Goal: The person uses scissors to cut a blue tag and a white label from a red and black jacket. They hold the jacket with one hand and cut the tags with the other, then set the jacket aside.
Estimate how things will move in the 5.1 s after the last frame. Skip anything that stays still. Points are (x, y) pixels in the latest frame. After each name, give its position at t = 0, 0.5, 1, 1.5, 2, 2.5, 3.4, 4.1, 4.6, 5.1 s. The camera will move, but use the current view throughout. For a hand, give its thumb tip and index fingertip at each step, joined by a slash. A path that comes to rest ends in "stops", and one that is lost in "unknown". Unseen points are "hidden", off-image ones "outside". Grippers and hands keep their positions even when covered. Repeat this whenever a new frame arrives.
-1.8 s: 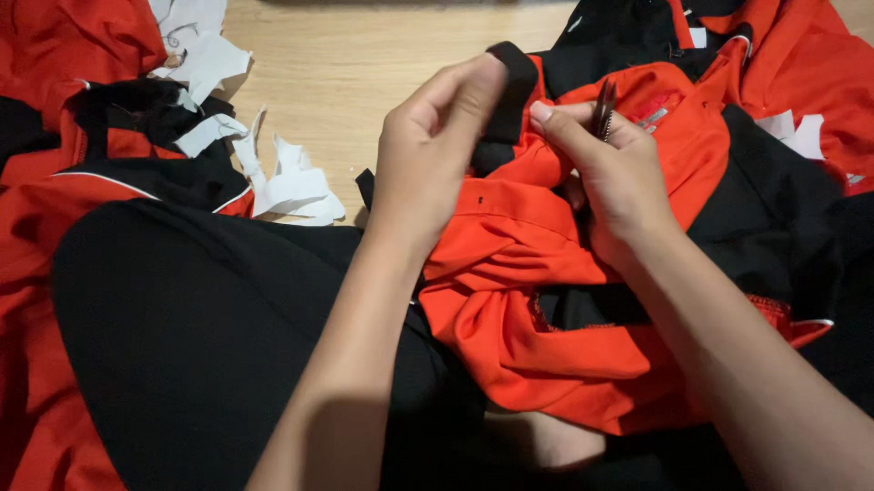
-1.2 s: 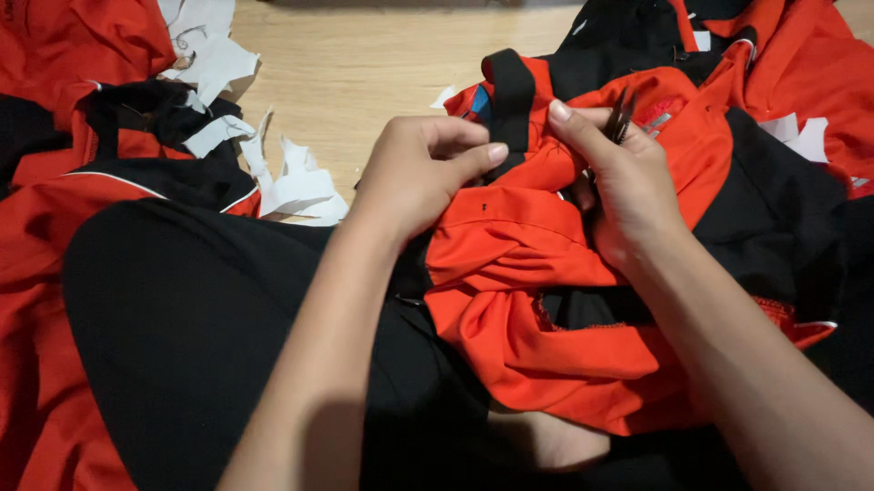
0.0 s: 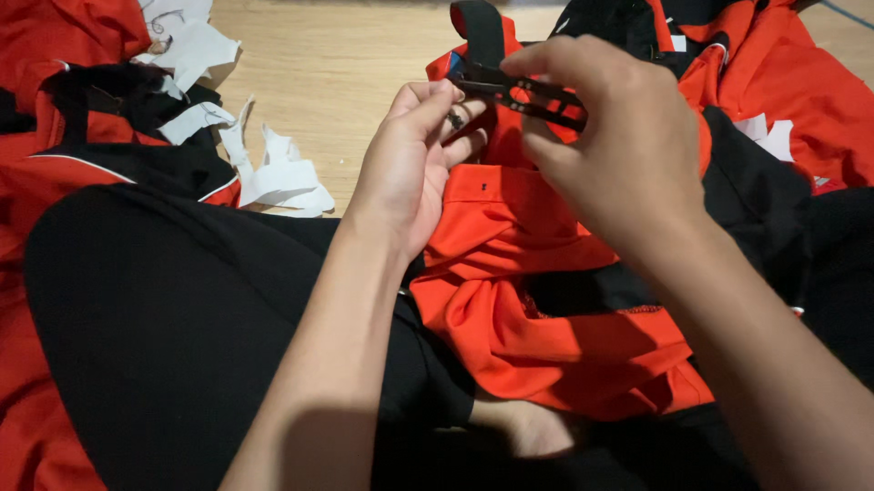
small black thread scissors: (522, 93) (500, 100) (565, 28) (563, 51) (583, 25) (531, 105) (590, 21) (555, 50) (575, 49) (575, 45)
left hand: (451, 93)/(441, 99) (459, 88)/(451, 98) (433, 88)/(411, 86) (481, 64)/(477, 83) (504, 63)/(522, 47) (457, 64)/(462, 78) (485, 32)/(496, 45) (485, 49)/(506, 59) (478, 57)/(494, 89) (488, 59)/(502, 61)
right hand: (540, 129)/(507, 70) (485, 103)/(486, 66) (566, 43)/(553, 34) (512, 74)/(523, 84) (512, 44)/(525, 51) (510, 113)/(516, 73) (543, 30)/(543, 24) (545, 68)/(535, 63) (542, 70)/(523, 56) (547, 55)/(539, 59)

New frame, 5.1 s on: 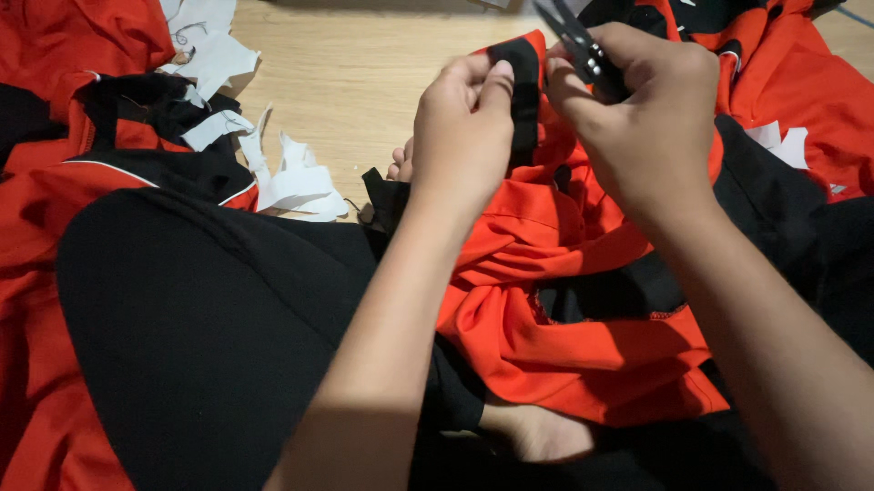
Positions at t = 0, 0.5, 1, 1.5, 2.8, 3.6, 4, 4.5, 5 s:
red and black jacket with blue logo: (576, 245) (575, 246) (573, 245) (575, 244) (571, 246) (573, 247) (577, 248) (586, 254) (597, 281)
small black thread scissors: (587, 55) (694, 20) (595, 62) (654, 28) (557, 63) (574, 74) (586, 116) (582, 147) (643, 177)
left hand: (502, 68)/(515, 70) (480, 97)/(485, 40) (521, 86)/(531, 47) (537, 87)/(532, 99) (477, 52)/(480, 59) (477, 72)/(481, 94) (558, 131)/(520, 106) (475, 109)/(450, 85) (565, 202)/(566, 185)
right hand: (560, 65)/(552, 68) (645, 29)/(640, 40) (537, 74)/(533, 64) (594, 38)/(636, 93) (519, 78)/(537, 40) (506, 79)/(527, 99) (539, 130)/(545, 145) (524, 168)/(545, 164) (580, 178)/(580, 187)

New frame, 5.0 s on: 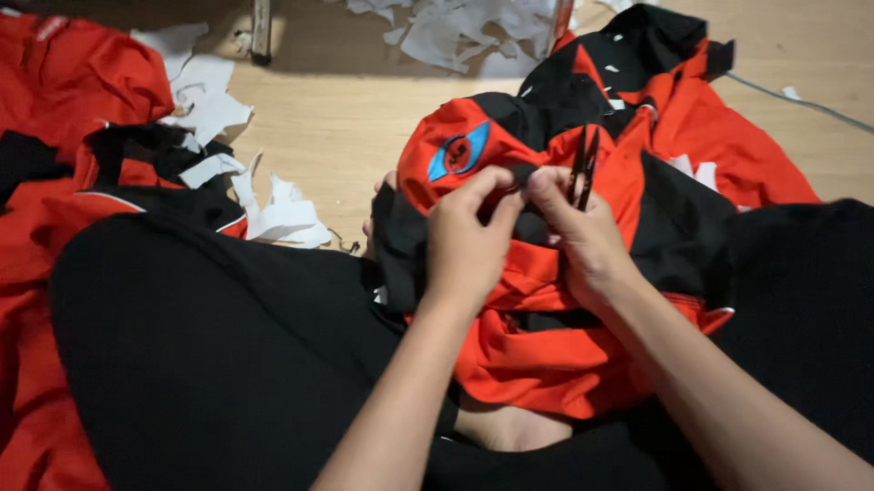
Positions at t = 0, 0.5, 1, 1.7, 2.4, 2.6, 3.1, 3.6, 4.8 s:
small black thread scissors: (584, 175) (615, 209) (542, 183) (578, 182) (619, 155) (621, 155) (591, 173) (597, 186) (618, 153)
left hand: (520, 197)/(520, 183) (537, 248)/(554, 233) (551, 276)/(544, 280) (533, 223)/(524, 225) (544, 192)/(535, 178) (541, 189)/(529, 190) (520, 174)/(497, 160) (535, 190)/(526, 188) (503, 171)/(498, 179)
right hand: (532, 177)/(534, 187) (602, 185)/(615, 198) (523, 190)/(522, 202) (533, 178)/(561, 168) (591, 156)/(597, 184) (607, 140)/(603, 180) (540, 193)/(567, 156) (565, 210)/(577, 177) (581, 142)/(580, 138)

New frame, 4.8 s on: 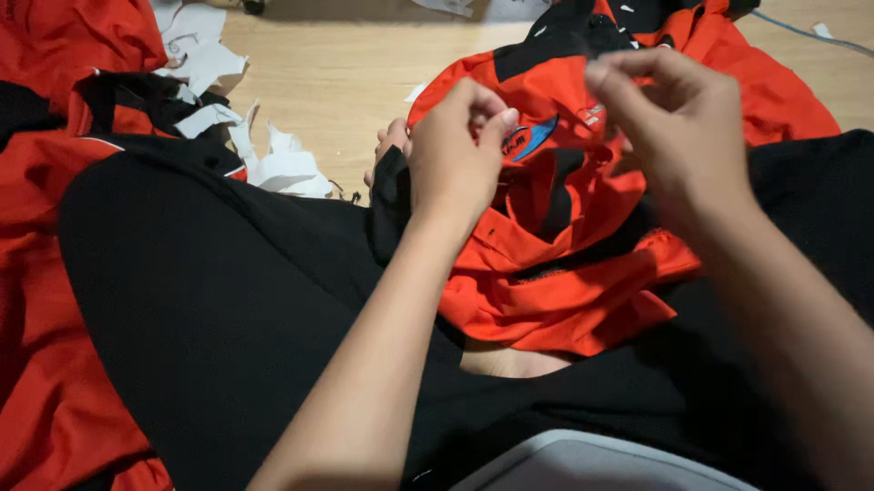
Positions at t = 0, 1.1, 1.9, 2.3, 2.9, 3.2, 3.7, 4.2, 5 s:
red and black jacket with blue logo: (560, 211) (573, 214) (560, 209) (551, 205) (548, 196) (545, 193) (539, 211) (543, 201) (542, 197)
small black thread scissors: (628, 85) (556, 115) (551, 133) (558, 101) (596, 44) (526, 125) (516, 131) (534, 93) (512, 82)
left hand: (509, 115)/(504, 122) (492, 106)/(513, 91) (493, 90)/(474, 84) (505, 106)/(502, 101) (483, 79)/(485, 91) (454, 65)/(458, 85) (446, 130)/(461, 110) (450, 87)/(454, 78) (437, 42)/(443, 56)
right hand: (590, 72)/(589, 72) (528, 126)/(532, 100) (497, 128)/(526, 131) (528, 98)/(522, 113) (557, 36)/(548, 74) (483, 139)/(482, 110) (491, 129)/(489, 128) (490, 106)/(489, 107) (480, 92)/(481, 61)

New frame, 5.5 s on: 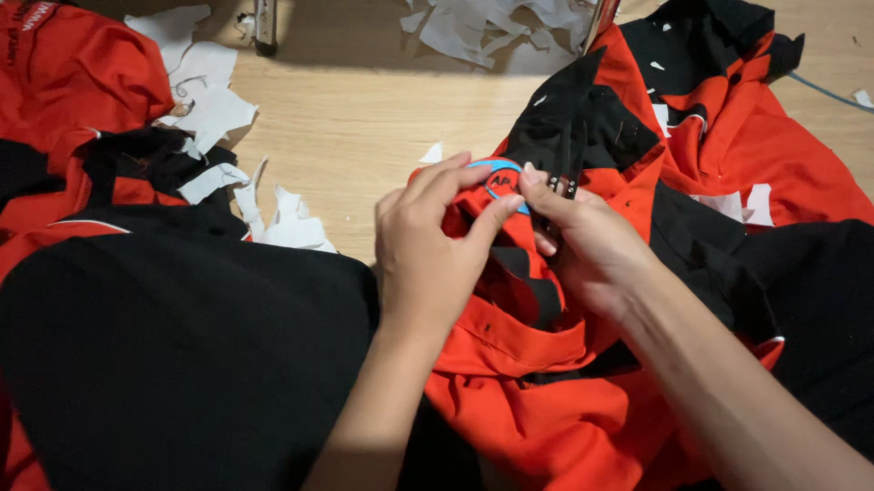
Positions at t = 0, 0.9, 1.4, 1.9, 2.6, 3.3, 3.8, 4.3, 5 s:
small black thread scissors: (565, 177) (569, 181) (581, 171) (543, 183) (540, 181) (539, 184) (536, 183) (540, 185) (634, 180)
left hand: (516, 199)/(488, 166) (495, 195)/(478, 189) (511, 202)/(494, 172) (459, 161)/(478, 161) (456, 159)/(463, 148) (468, 164)/(476, 151) (471, 165)/(483, 158) (481, 162)/(500, 157) (473, 171)/(485, 161)
right hand: (524, 166)/(521, 187) (524, 181)/(528, 198) (540, 170)/(537, 185) (519, 198)/(515, 157) (523, 195)/(516, 144) (517, 195)/(511, 153) (525, 198)/(507, 159) (526, 198)/(516, 153) (596, 161)/(599, 128)

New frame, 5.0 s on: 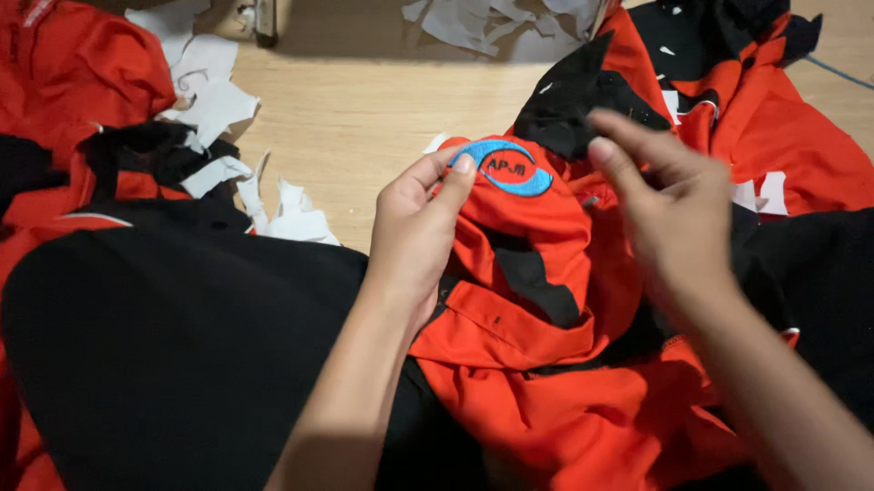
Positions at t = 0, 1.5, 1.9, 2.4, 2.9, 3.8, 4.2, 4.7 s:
small black thread scissors: (635, 166) (593, 165) (543, 170) (534, 176) (619, 152) (544, 169) stops
left hand: (468, 160)/(482, 150) (472, 140)/(461, 110) (468, 142)/(458, 111) (470, 144)/(462, 117) (461, 153)/(470, 120) (464, 156)/(481, 144) (479, 146)/(501, 161) (475, 147)/(504, 157)
right hand: (595, 148)/(598, 113) (552, 145)/(552, 115) (529, 173)/(520, 139) (520, 183)/(515, 145) (577, 134)/(566, 109) (533, 179)/(526, 138) (537, 183)/(526, 144) (538, 180)/(529, 138)

